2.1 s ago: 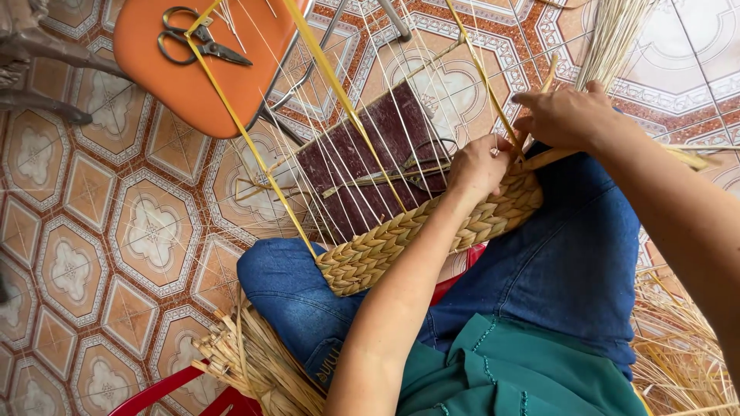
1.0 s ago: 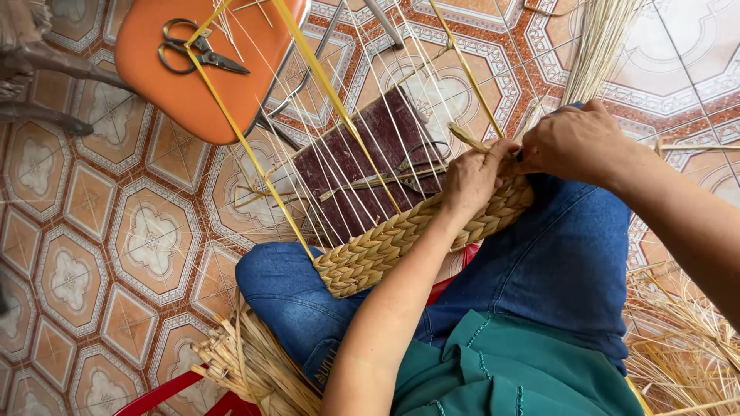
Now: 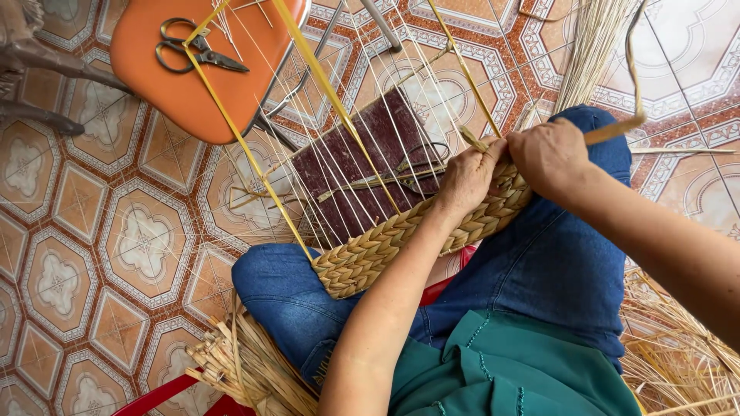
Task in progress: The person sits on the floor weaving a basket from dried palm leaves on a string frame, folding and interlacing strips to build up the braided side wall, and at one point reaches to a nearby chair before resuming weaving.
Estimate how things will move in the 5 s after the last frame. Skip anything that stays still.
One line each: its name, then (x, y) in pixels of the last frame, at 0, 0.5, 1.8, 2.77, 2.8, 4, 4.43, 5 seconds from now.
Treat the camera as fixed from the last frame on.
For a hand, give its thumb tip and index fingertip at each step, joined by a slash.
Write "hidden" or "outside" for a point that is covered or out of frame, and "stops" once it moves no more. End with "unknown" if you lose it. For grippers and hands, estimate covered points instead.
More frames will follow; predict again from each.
long tan palm leaf strip: (624, 125) (567, 138) (514, 140) (462, 260) (462, 257) (426, 265) (430, 136) (444, 118)
short pale palm leaf strip: (474, 140) (485, 142) (479, 137) (441, 153) (439, 146) (488, 150) (437, 184) (437, 184)
left hand: (499, 143)/(506, 145) (484, 146)/(488, 144) (484, 144)/(483, 145) (462, 277)/(457, 281) (458, 258)/(460, 259) (474, 210)/(463, 172) (410, 159)/(402, 150) (454, 141)/(469, 155)
right hand: (518, 148)/(523, 153) (502, 162)/(502, 117) (515, 170)/(513, 132) (496, 153)/(490, 142) (494, 152)/(489, 143) (494, 135)/(494, 129) (474, 153)/(476, 148) (485, 149)/(484, 149)

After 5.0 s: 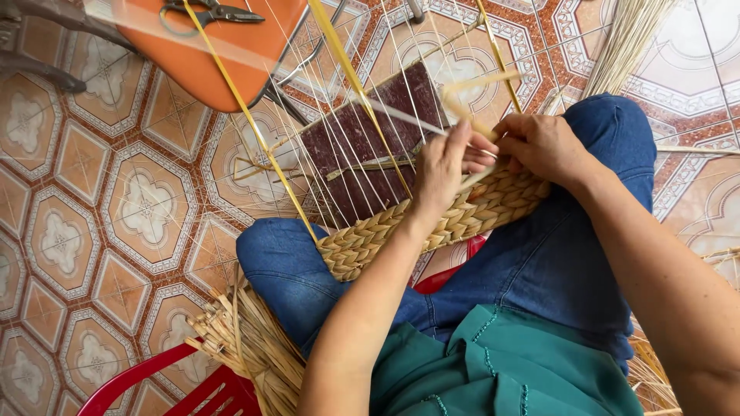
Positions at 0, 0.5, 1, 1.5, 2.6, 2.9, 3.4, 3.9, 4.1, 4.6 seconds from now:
braided basket on yellow string frame: (432, 220) (431, 218) (432, 214) (432, 216) (452, 203) (460, 198) (471, 191) (422, 219) (424, 218) (430, 220)
long tan palm leaf strip: (460, 102) (432, 196) (383, 193) (382, 185) (428, 235) (435, 210) stops
short pale palm leaf strip: (474, 179) (470, 161) (467, 145) (464, 132) hidden hidden hidden hidden hidden hidden
thin greenish palm leaf strip: hidden hidden hidden hidden hidden (226, 293) (219, 311) (254, 256) (339, 266) (341, 248)
left hand: (471, 127)/(484, 142) (446, 189)/(433, 194) (462, 177)/(459, 170) (475, 155)/(471, 142) (349, 301)/(348, 286) (218, 285)/(219, 280) (191, 268)/(201, 262) (264, 220)/(270, 212) (445, 173)/(446, 163) (487, 164)/(485, 159)
right hand: (502, 137)/(500, 137) (496, 144)/(496, 139) (507, 131)/(502, 130) (488, 150)/(487, 144) (500, 137)/(506, 132) (510, 130)/(513, 128) (522, 121)/(526, 123) (480, 146)/(486, 137) (489, 150)/(496, 140) (505, 169)/(508, 161)

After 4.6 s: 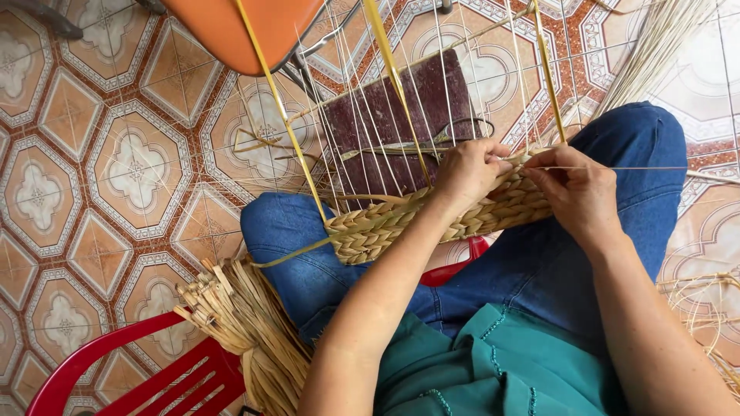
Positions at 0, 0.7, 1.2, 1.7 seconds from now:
long tan palm leaf strip: (457, 198) (462, 192) (405, 139) (402, 109)
thin greenish palm leaf strip: (353, 231) (371, 194) (324, 193) (324, 193)
left hand: (510, 163)/(507, 158) (455, 208)/(454, 194) (440, 174)/(431, 169) (467, 120)/(479, 130)
right hand: (530, 169)/(535, 161) (519, 130)/(518, 127) (487, 158)/(489, 150) (498, 147)/(500, 141)

